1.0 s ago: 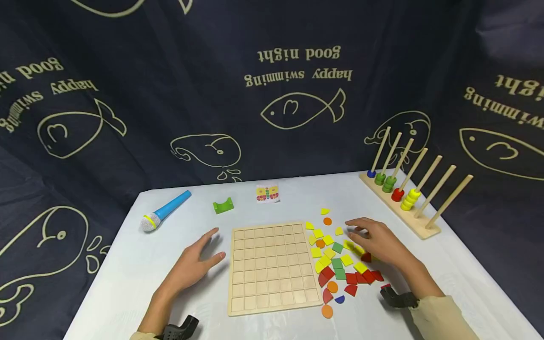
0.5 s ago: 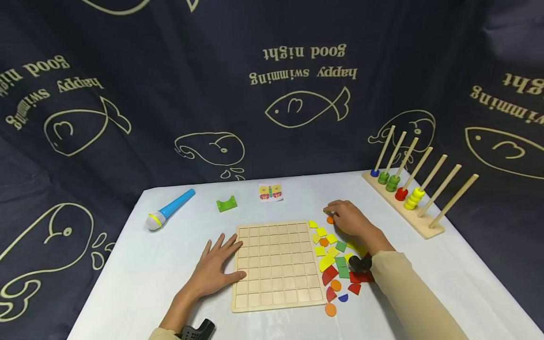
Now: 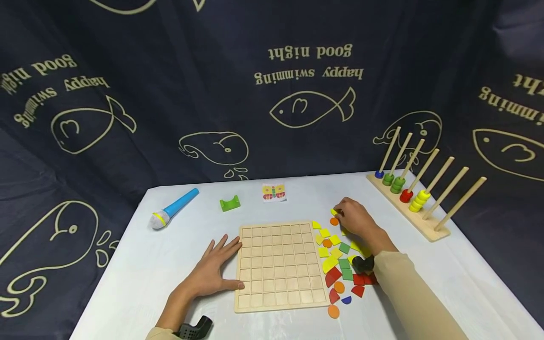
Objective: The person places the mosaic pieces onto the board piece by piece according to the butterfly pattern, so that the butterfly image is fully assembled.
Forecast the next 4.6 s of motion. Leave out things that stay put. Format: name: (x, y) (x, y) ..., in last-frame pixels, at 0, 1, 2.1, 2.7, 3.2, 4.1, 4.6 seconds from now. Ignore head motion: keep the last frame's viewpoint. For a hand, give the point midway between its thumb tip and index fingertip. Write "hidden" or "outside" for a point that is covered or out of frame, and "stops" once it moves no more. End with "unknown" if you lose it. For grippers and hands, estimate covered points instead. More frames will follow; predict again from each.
yellow quarter-circle mosaic piece: (334, 212) (328, 213) (273, 229) (248, 241) stops
right hand: (337, 213) (330, 214) (274, 231) (249, 242) (245, 244) (288, 228) (322, 231)

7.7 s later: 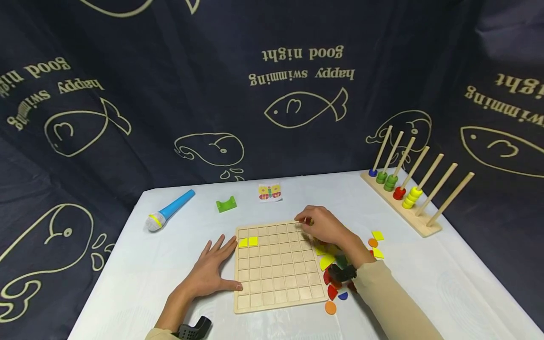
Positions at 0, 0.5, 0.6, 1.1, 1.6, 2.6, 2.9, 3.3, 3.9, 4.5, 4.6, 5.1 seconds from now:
yellow quarter-circle mosaic piece: (312, 223) (312, 223) (312, 223) (313, 223) (312, 222) (281, 233) (269, 237) (263, 242) stops
right hand: (299, 224) (313, 225) (312, 225) (312, 226) (312, 225) (279, 236) (268, 240) (263, 244) (271, 236) (299, 230) (306, 230) (330, 238)

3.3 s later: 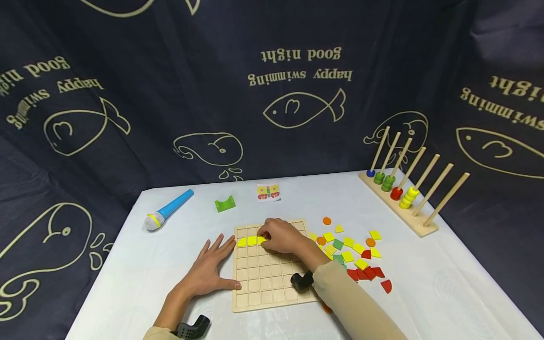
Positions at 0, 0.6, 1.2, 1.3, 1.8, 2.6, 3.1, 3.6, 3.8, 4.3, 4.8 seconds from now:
orange round mosaic piece: (321, 241) (321, 241) (321, 241) (321, 241) (321, 241) (318, 240) (316, 240) (317, 238) (317, 237) (316, 237) (302, 235)
right hand: (261, 243) (269, 235) (297, 229) (304, 229) (328, 237) (322, 241) (317, 241) (315, 239) (314, 240) (315, 241) (300, 237)

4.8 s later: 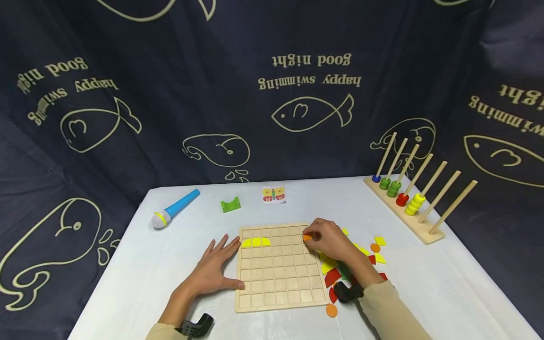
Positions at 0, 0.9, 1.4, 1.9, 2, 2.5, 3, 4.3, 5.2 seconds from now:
orange round mosaic piece: (307, 238) (277, 239) stops
pale yellow quarter-circle mosaic piece: (317, 235) (317, 235) (317, 235) (317, 235) (317, 235) (317, 235) (318, 235) (289, 238) (287, 240)
right hand: (305, 240) (274, 242) (280, 241) (305, 234) (310, 234) (326, 238) (321, 236) (291, 241) (297, 241)

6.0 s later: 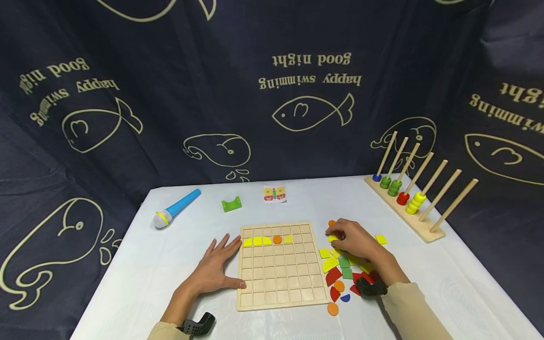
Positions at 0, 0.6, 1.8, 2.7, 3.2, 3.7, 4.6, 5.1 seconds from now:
yellow square mosaic piece: (332, 238) (331, 237) (305, 236) (297, 238) stops
yellow quarter-circle mosaic piece: (342, 227) (342, 227) (342, 227) (342, 227) (341, 227) (341, 227) (340, 232) (325, 233)
right hand: (329, 241) (330, 239) (305, 237) (299, 238) (317, 229) (341, 227) (338, 235) (322, 236)

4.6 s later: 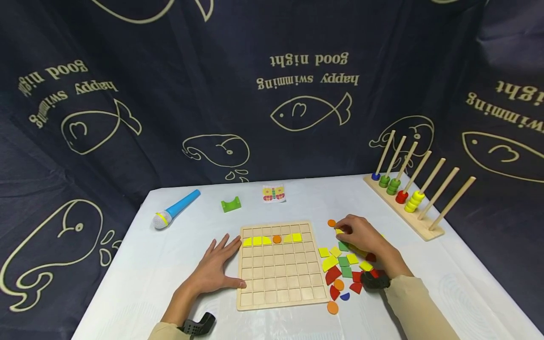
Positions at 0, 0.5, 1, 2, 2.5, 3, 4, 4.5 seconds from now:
yellow quarter-circle mosaic piece: (339, 231) (324, 232) (310, 234) (305, 237) (306, 237) (306, 237) (306, 237) hidden
yellow square mosaic piece: (324, 252) (324, 252) (324, 252) (324, 252) (324, 252) (324, 252) (319, 242) (302, 243)
right hand: (337, 234) (322, 235) (308, 237) (306, 237) (311, 236) (323, 251) (321, 245) (303, 247)

